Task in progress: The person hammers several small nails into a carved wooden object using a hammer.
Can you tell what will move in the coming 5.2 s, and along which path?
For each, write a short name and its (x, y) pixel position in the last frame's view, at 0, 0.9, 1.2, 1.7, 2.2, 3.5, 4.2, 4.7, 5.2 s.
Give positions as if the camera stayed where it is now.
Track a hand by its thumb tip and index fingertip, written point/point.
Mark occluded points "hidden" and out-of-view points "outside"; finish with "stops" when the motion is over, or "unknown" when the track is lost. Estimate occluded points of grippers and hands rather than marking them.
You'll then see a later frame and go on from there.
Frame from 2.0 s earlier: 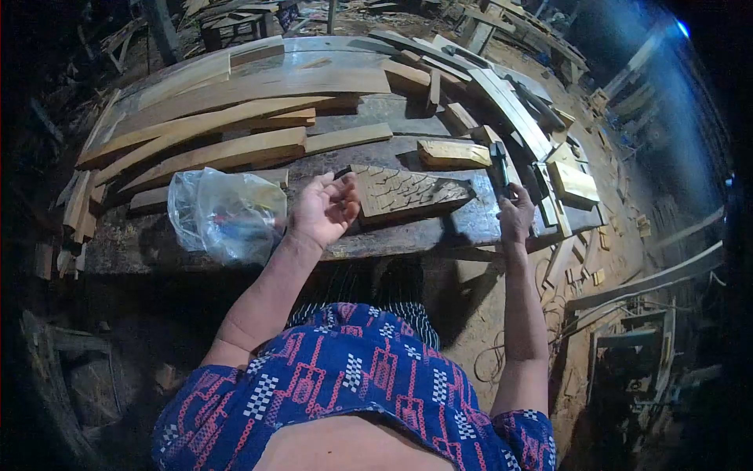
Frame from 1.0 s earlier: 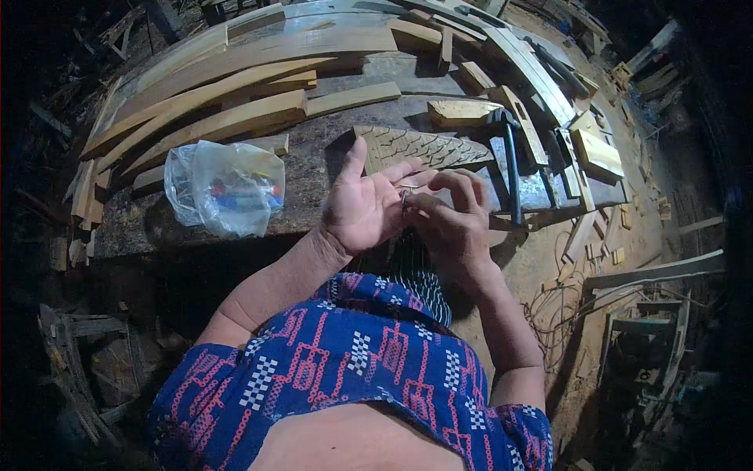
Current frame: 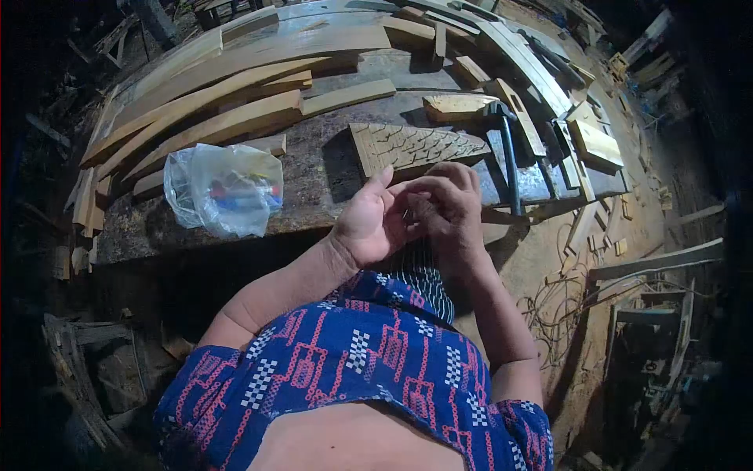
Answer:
small nail: hidden hidden hidden hidden (415, 206) hidden hidden (367, 188) (383, 187)
left hand: (383, 166)/(433, 181) (381, 160)/(442, 185) (382, 167)/(437, 192) (396, 179)/(436, 193) (402, 203)/(425, 203) (207, 166)/(208, 176) (215, 147)/(224, 148) (320, 189)/(320, 176) (384, 198)/(382, 188)
right hand: (421, 201)/(422, 188) (423, 227)/(425, 209) (422, 227)/(424, 214) (411, 218)/(416, 209) (418, 206)/(427, 203) (411, 213)/(421, 210) (403, 211)/(410, 207) (379, 197)/(387, 189) (386, 191)/(396, 188)

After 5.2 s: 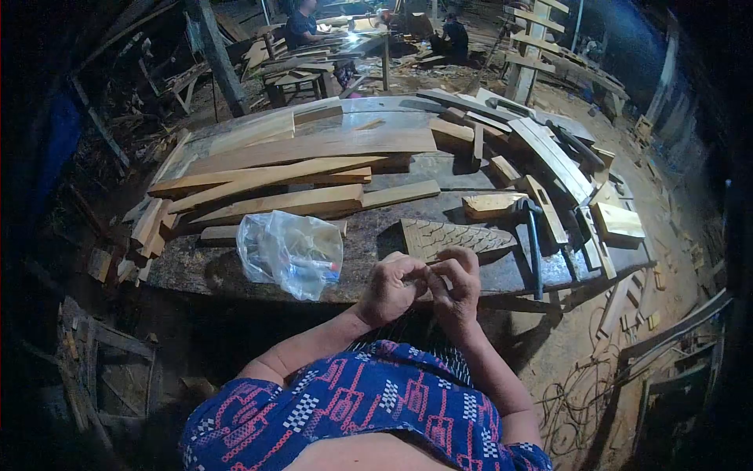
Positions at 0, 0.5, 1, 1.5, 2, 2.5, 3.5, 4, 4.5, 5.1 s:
claw hammer: (534, 241) (533, 234) (531, 232) (543, 227) (544, 227) (548, 228) (446, 219) (449, 208) (445, 226) (446, 215)
small nail: (426, 271) (412, 265) (411, 242) (411, 222) (412, 228) (415, 230) (416, 229) stops
left hand: (426, 280)/(425, 272) (412, 269)/(410, 268) (398, 249)/(398, 251) (408, 224)/(405, 224) (409, 230)/(405, 228) (411, 231)/(409, 230) (415, 233)/(411, 234) stops
right hand: (428, 275)/(436, 272) (516, 250)/(527, 235) (529, 242)/(535, 235) (536, 231)/(537, 238) (539, 230)/(538, 236) (544, 231)/(542, 236) (452, 237)/(451, 226) (451, 232)/(451, 218) (451, 245)/(453, 227) (450, 234)/(448, 219)

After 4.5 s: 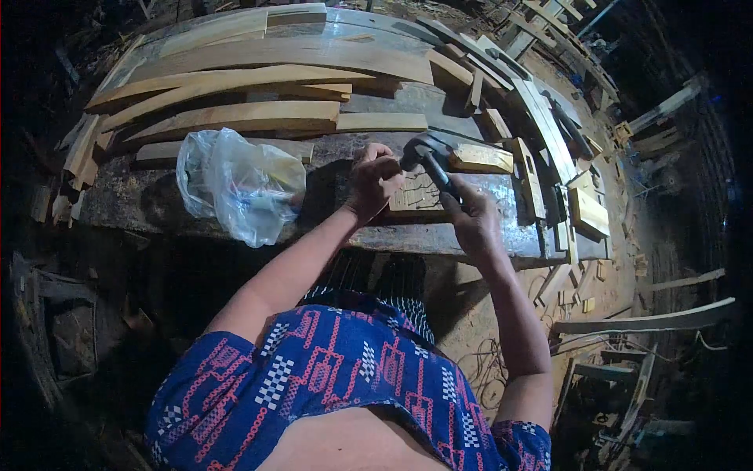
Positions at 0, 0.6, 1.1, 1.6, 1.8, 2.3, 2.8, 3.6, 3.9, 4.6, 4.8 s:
claw hammer: (438, 173) (447, 164) (438, 171) (448, 170) (489, 167) (463, 156) (457, 154) (525, 221) (519, 218) (515, 214) (515, 213)
left hand: (400, 176)/(395, 174) (399, 173)/(396, 170) (399, 175)/(394, 173) (403, 179)/(399, 174) (404, 178)/(399, 167) (406, 196)/(390, 150) (408, 196)/(390, 150) (408, 194)/(407, 171) (404, 194)/(407, 172) (546, 330)/(545, 316) (571, 345)/(573, 328)
right hand: (444, 198)/(448, 177) (451, 189)/(450, 170) (448, 193)/(450, 177) (453, 193)/(454, 177) (486, 198)/(486, 177) (464, 183)/(466, 159) (457, 180)/(465, 153) (521, 231)/(530, 222) (517, 227)/(526, 214) (509, 218)/(522, 213) (507, 218)/(521, 213)

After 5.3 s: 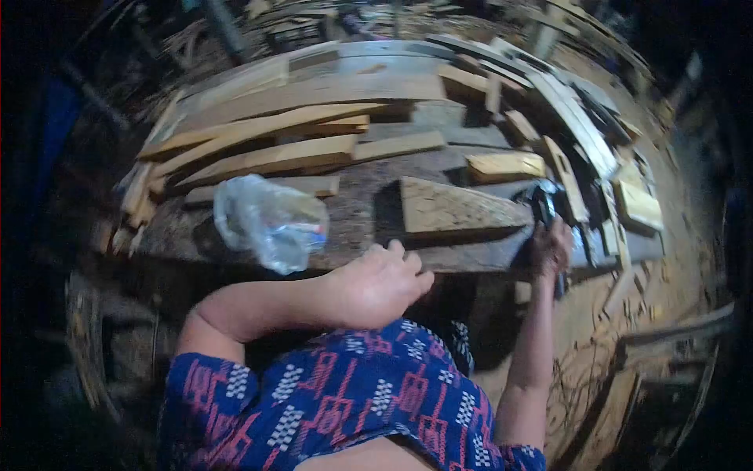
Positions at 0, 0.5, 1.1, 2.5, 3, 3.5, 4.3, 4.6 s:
claw hammer: (548, 221) (548, 222) (552, 221) (549, 219) (561, 223) (462, 222) (463, 240) (546, 222)
clear plastic bag: (271, 221) (267, 220) (281, 213) (461, 104) stops
left hand: (398, 311)/(417, 288) (262, 243)/(222, 188) (248, 209)/(256, 189) (417, 232)/(424, 169) (423, 241)/(415, 171) (429, 239)/(412, 171) (432, 237)/(417, 172) (423, 230)/(422, 170)
right hand: (543, 225)/(554, 221) (543, 225)/(559, 216) (544, 226)/(559, 222) (546, 224)/(555, 224) (557, 221)/(557, 240) (460, 237)/(459, 247) (461, 250)/(459, 256) (535, 228)/(529, 232)

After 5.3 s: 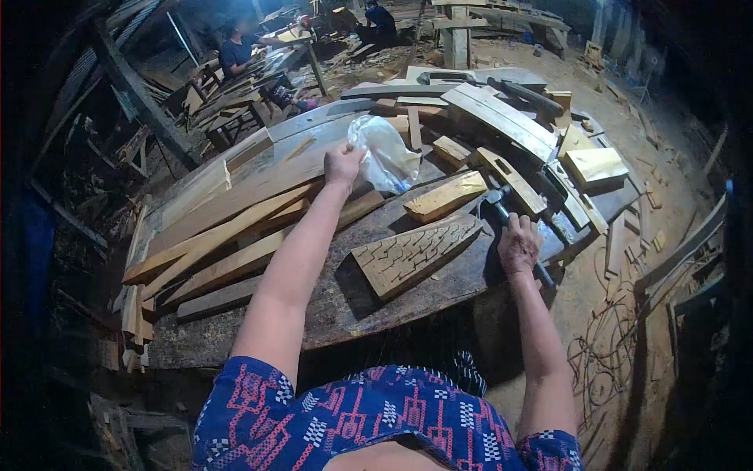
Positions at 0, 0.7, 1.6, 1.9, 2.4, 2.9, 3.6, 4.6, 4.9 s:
clear plastic bag: (384, 154) (385, 171) (392, 172) (385, 169) (382, 176) stops
left hand: (366, 154)/(360, 151) (348, 160)/(345, 163) (392, 156)/(377, 155) (381, 149)/(389, 148) (393, 192)/(392, 177) (398, 192)/(396, 184) (387, 190)/(389, 182) (393, 192)/(395, 178) (395, 180)/(393, 171)

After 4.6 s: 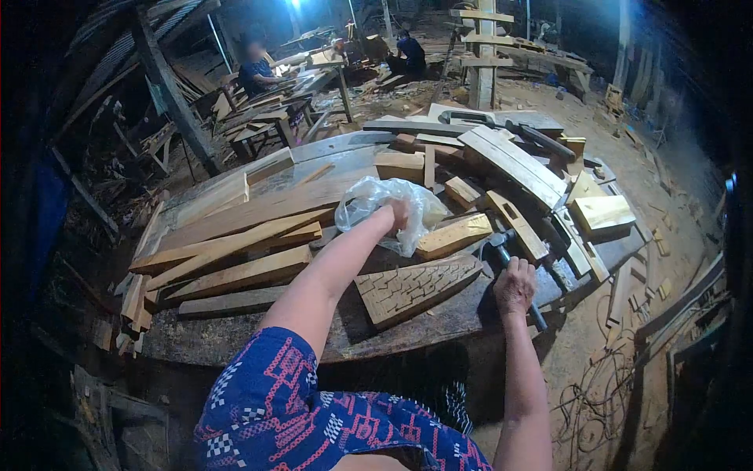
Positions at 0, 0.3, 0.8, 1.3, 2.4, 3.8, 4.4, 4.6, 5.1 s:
claw hammer: (508, 265) (509, 265) (508, 266) (509, 267) (506, 270) (513, 290) stops
small nail: hidden hidden hidden hidden (365, 255) (445, 333) (452, 341) (455, 340) (471, 329)
left hand: (403, 226)/(406, 213) (406, 215)/(405, 206) (404, 220)/(409, 207) (398, 199)/(400, 205) (355, 242)/(367, 250) (434, 317)/(443, 322) (449, 338)/(451, 336) (448, 338)/(449, 337) (463, 335)/(462, 329)
right hand: (509, 270)/(513, 266) (510, 270)/(513, 267) (511, 270)/(512, 267) (510, 270)/(512, 267) (507, 270)/(512, 267) (448, 338)/(439, 340) (445, 345)/(439, 349) (459, 345)/(454, 346) (472, 330)/(470, 330)

